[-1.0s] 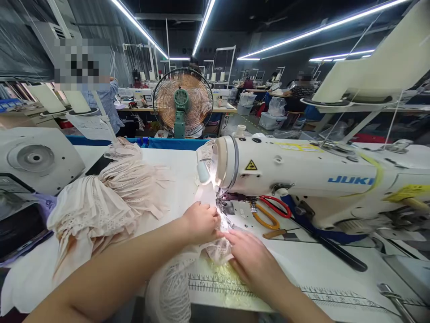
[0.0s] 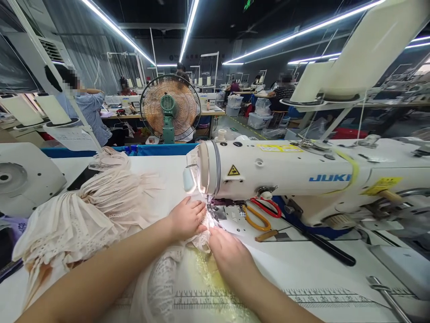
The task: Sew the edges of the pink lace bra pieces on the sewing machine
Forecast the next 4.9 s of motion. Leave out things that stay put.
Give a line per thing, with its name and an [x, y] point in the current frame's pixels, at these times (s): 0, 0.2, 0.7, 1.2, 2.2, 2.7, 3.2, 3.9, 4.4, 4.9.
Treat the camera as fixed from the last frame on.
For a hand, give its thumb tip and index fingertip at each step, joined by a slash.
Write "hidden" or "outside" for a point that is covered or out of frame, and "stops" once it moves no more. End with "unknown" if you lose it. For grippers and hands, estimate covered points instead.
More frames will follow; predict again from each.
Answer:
pink lace bra piece: [188, 242] [183, 241] [186, 243] [179, 244] [177, 240] [174, 237] [177, 238] [182, 241] [196, 251] [198, 250]
left hand: [206, 227]/[207, 209] [203, 224]/[205, 217] [196, 243]/[201, 240] [206, 241]/[210, 239] [204, 215]/[206, 214] [196, 215]/[199, 214] unknown
right hand: [223, 246]/[212, 246] [225, 244]/[220, 254] [223, 247]/[223, 259] [224, 247]/[214, 247] [227, 248]/[214, 243] [226, 249]/[214, 245] [227, 249]/[214, 244] [193, 282]/[188, 250] [219, 253]/[211, 246] [221, 247]/[214, 235]

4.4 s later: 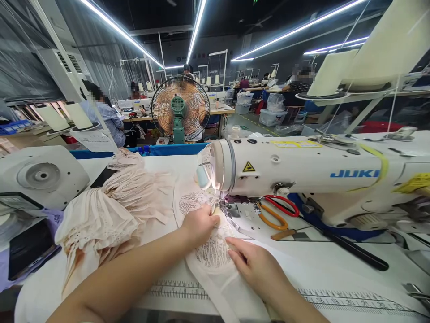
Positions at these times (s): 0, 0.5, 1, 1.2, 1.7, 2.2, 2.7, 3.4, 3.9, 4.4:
pink lace bra piece: [210, 246] [212, 246] [212, 242] [209, 237] [214, 234] [212, 226] [214, 223] [217, 224] stops
left hand: [212, 225]/[215, 223] [215, 218]/[217, 216] [216, 212]/[216, 214] [211, 210]/[214, 210] [215, 262]/[211, 217] [209, 241]/[210, 205] [205, 225]/[209, 197] [223, 242]/[222, 224] [227, 245]/[219, 217] [224, 238]/[217, 212]
right hand: [234, 249]/[225, 242] [235, 244]/[227, 232] [233, 239]/[226, 227] [230, 237]/[224, 225] [238, 238]/[230, 239] [237, 237]/[228, 228] [244, 245]/[227, 218] [240, 243]/[225, 219] [240, 242]/[228, 226] [253, 261]/[242, 261]

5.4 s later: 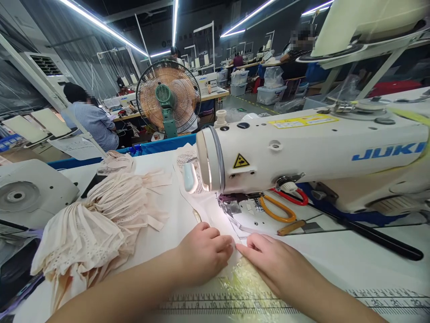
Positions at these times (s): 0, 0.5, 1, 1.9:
pink lace bra piece: [208, 206] [204, 200] [197, 196] [194, 182]
left hand: [228, 258]/[230, 252] [225, 234]/[220, 238] [220, 242]/[225, 230] [207, 208]/[206, 206]
right hand: [257, 257]/[241, 254] [251, 248]/[227, 227] [255, 251]/[228, 222] [245, 244]/[230, 227]

